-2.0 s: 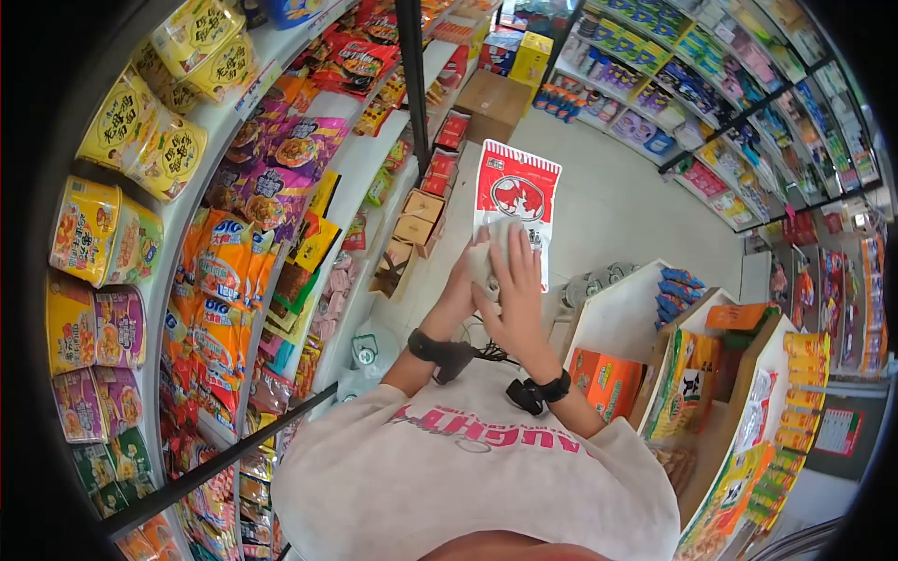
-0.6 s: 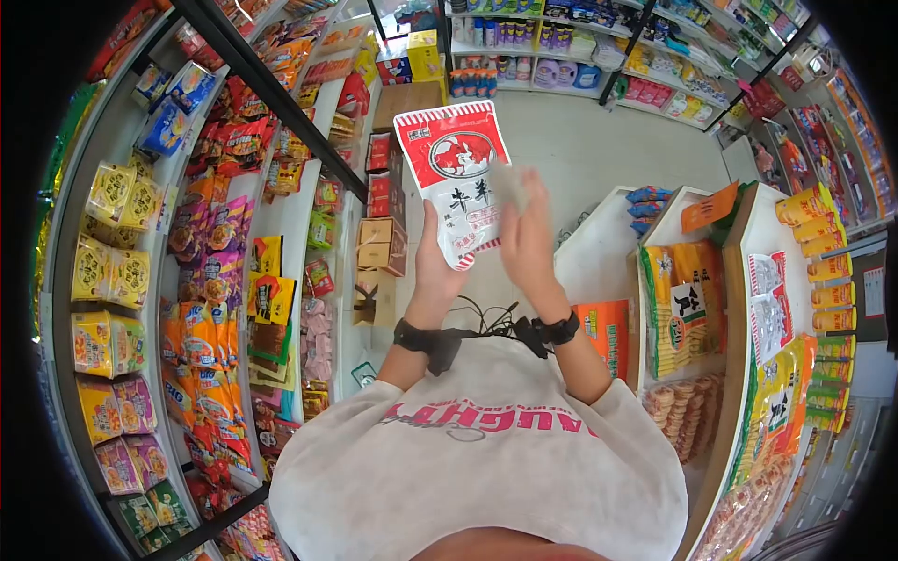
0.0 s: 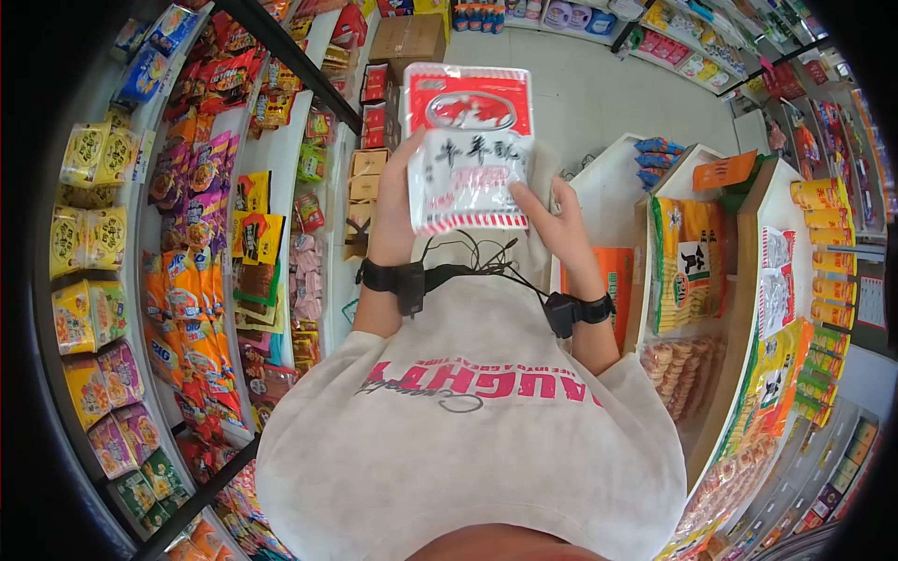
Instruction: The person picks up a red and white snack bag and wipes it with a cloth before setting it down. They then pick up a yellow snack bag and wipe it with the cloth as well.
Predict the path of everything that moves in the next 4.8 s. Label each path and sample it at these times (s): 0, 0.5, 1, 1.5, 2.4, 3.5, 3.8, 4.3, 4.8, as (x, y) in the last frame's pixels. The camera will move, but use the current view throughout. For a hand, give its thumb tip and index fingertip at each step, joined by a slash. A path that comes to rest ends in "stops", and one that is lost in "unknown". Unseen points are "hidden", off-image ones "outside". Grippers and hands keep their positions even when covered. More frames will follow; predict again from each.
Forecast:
red and white snack bag: (469, 149) (459, 160) (513, 208) (521, 173) (528, 150) (525, 144) (499, 140) (471, 155) (399, 139)
pale grey wiping cloth: (542, 196) (481, 154) (494, 130) (585, 182) (516, 124) (585, 178) (556, 210) (547, 185) (482, 194)
left hand: (423, 133)/(450, 127) (424, 126)/(473, 121) (505, 152)/(529, 163) (492, 125)/(503, 124) (482, 141)/(509, 128) (524, 179)/(521, 152) (479, 143)/(492, 136) (437, 149)/(460, 144) (368, 148)/(394, 134)
right hand: (512, 189)/(510, 182) (475, 177)/(492, 129) (508, 142)/(507, 125) (562, 164)/(553, 159) (504, 155)/(519, 123) (581, 149)/(568, 142) (545, 177)/(539, 180) (534, 165)/(535, 157) (466, 165)/(473, 162)

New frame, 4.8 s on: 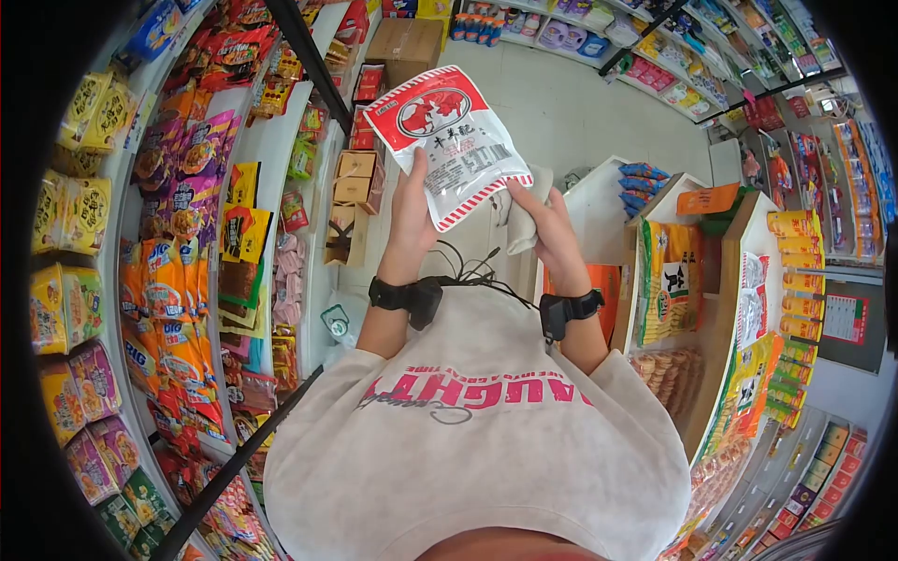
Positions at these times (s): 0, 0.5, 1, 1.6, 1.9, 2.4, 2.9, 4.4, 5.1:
red and white snack bag: (449, 144) (401, 173) (389, 156) (473, 170) (525, 152) (617, 179) (687, 202) (694, 174) (705, 208)
pale grey wiping cloth: (525, 210) (479, 200) (401, 182) (485, 151) (490, 194) (593, 228) (661, 229) (724, 341) (747, 383)
left hand: (418, 149)/(441, 138) (358, 176)/(380, 161) (348, 172)/(390, 156) (448, 162)/(482, 157) (492, 156)/(517, 155) (607, 156)/(613, 165) (670, 188)/(664, 157) (677, 168)/(678, 164) (692, 199)/(695, 198)
right hand: (517, 181)/(515, 178) (447, 191)/(453, 187) (369, 203)/(367, 163) (480, 173)/(492, 142) (512, 222)/(528, 183) (633, 220)/(614, 217) (675, 232)/(676, 222) (763, 351)/(761, 350) (741, 309)/(763, 318)

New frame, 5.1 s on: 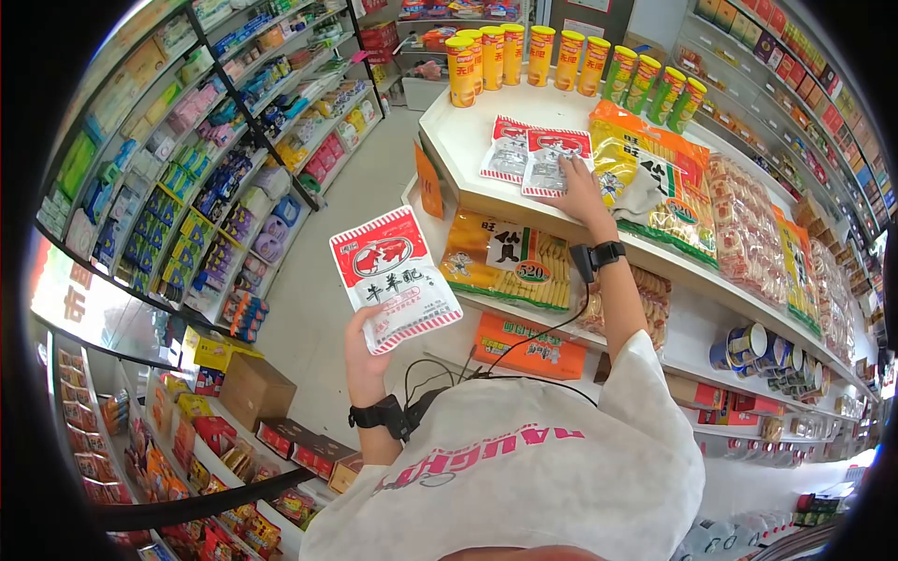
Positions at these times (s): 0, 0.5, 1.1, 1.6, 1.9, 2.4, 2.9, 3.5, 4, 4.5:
red and white snack bag: (394, 278) (387, 285) (392, 273) (348, 290) hidden hidden hidden hidden hidden hidden
red and white snack bag: (556, 161) (556, 142) (523, 173) (405, 264) (394, 275) (382, 277) (368, 280) (340, 260) (318, 317) hidden
red and white snack bag: (507, 150) (507, 150) (507, 150) (507, 150) (507, 150) (512, 149) (518, 138) (401, 279) (363, 298) (328, 347)
left hand: (378, 306)/(383, 288) (374, 308)/(380, 293) (394, 301)/(389, 279) (384, 295)/(384, 277) (385, 299)/(384, 281) (376, 304)/(368, 286) (363, 306)/(359, 288) (363, 313)/(357, 294) (318, 334)/(333, 317) (324, 376)/(318, 360)
right hand: (543, 195)/(562, 158) (570, 160)/(574, 153) (572, 193)/(560, 178) (426, 298)/(431, 257) (439, 282)/(436, 256) (500, 173)/(519, 139) (510, 149)/(521, 137) (435, 271)/(419, 265) (370, 342)/(375, 322) (376, 312)/(369, 301)

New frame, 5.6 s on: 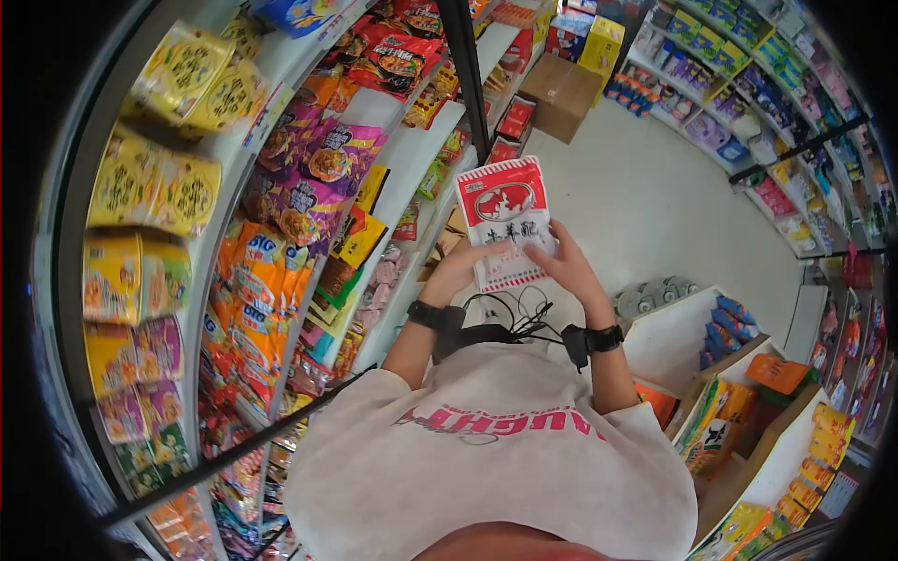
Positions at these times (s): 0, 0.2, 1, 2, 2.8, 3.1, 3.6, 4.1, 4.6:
red and white snack bag: (508, 222) (486, 189) (431, 148) (402, 135) (401, 131) (404, 130) (405, 133) (401, 144) (401, 144)
left hand: (505, 245)/(509, 227) (483, 214)/(486, 204) (412, 153)/(428, 156) (362, 135)/(364, 132) (386, 129)/(376, 128) (398, 146)/(381, 134) (426, 153)/(413, 140) (422, 171)/(409, 166) (432, 189)/(431, 190)
right hand: (529, 248)/(544, 218) (519, 221)/(537, 208) (454, 163)/(467, 151) (419, 153)/(418, 131) (418, 151)/(416, 133) (418, 153)/(416, 132) (499, 143)/(499, 140) (585, 116)/(574, 115) (647, 143)/(636, 142)

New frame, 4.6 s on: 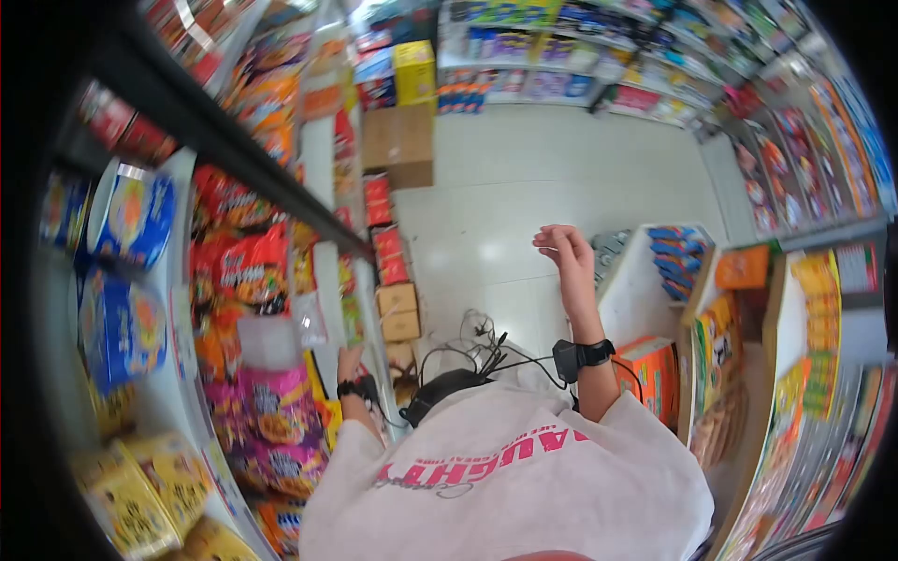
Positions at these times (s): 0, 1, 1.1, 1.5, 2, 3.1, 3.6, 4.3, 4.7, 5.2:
pale grey wiping cloth: hidden (797, 417) (797, 416) (808, 391) (570, 511) (556, 454) (520, 424) (427, 487) (415, 445) (361, 395)
left hand: (363, 346)/(361, 344) (455, 340)/(447, 341) (463, 339)/(452, 332) (544, 358)/(530, 346) (538, 490)/(512, 473) (539, 464)/(507, 457) (499, 445)/(486, 426) (418, 485)/(398, 462) (399, 436)/(395, 427) (351, 452)/(349, 449)
right hand: (559, 231)/(545, 232) (795, 381)/(801, 383) (792, 399)/(797, 399) (795, 388)/(799, 388) (588, 478)/(581, 466) (573, 424)/(564, 406) (561, 422)/(542, 413) (433, 456)/(427, 441) (416, 436)/(413, 430) (371, 401)/(364, 388)

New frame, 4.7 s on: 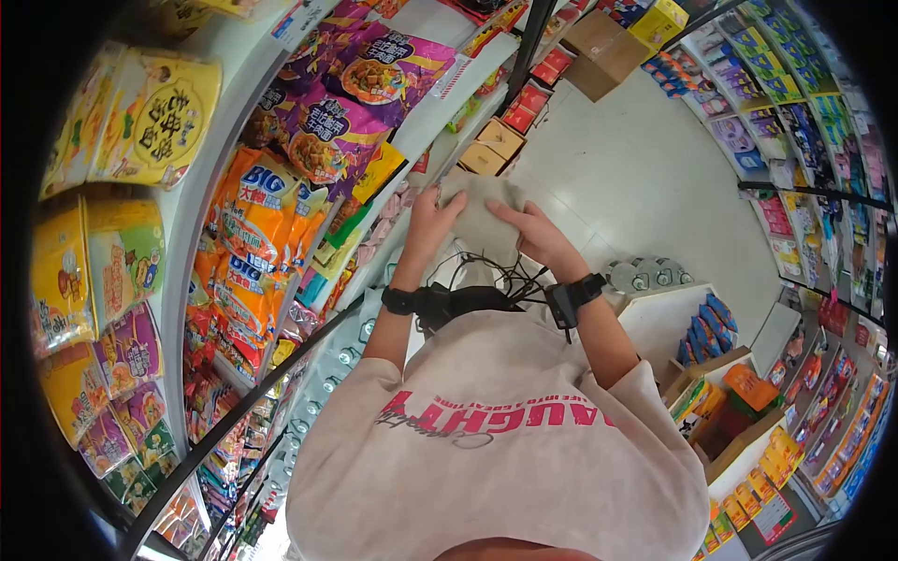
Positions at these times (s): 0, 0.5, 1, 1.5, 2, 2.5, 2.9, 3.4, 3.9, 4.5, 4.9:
pale grey wiping cloth: (481, 210) (443, 149) (390, 156) (415, 180) (573, 215) (691, 326) (728, 372) (720, 377) (652, 394) (505, 465) (596, 468)
yellow snack bag: (379, 168) (379, 168) (376, 189) (392, 197) (513, 187) (583, 262) (679, 313) (669, 370) (600, 422) (516, 407) (564, 437)
left hand: (464, 196)/(461, 190) (365, 198)/(365, 195) (351, 199)/(352, 196) (394, 210)/(393, 199) (485, 208)/(493, 186) (554, 251)/(558, 213) (660, 323)/(661, 284) (673, 362)/(675, 332) (600, 424)/(601, 395) (466, 417)/(504, 391) (526, 457)/(560, 425)
right hand: (496, 201)/(485, 201) (442, 163)/(447, 149) (383, 162)/(387, 154) (416, 191)/(418, 175) (582, 196)/(577, 185) (655, 292)/(653, 274) (696, 378)/(725, 349) (693, 389)/(721, 362) (641, 382)/(642, 358) (496, 459)/(488, 452) (569, 449)/(597, 429)

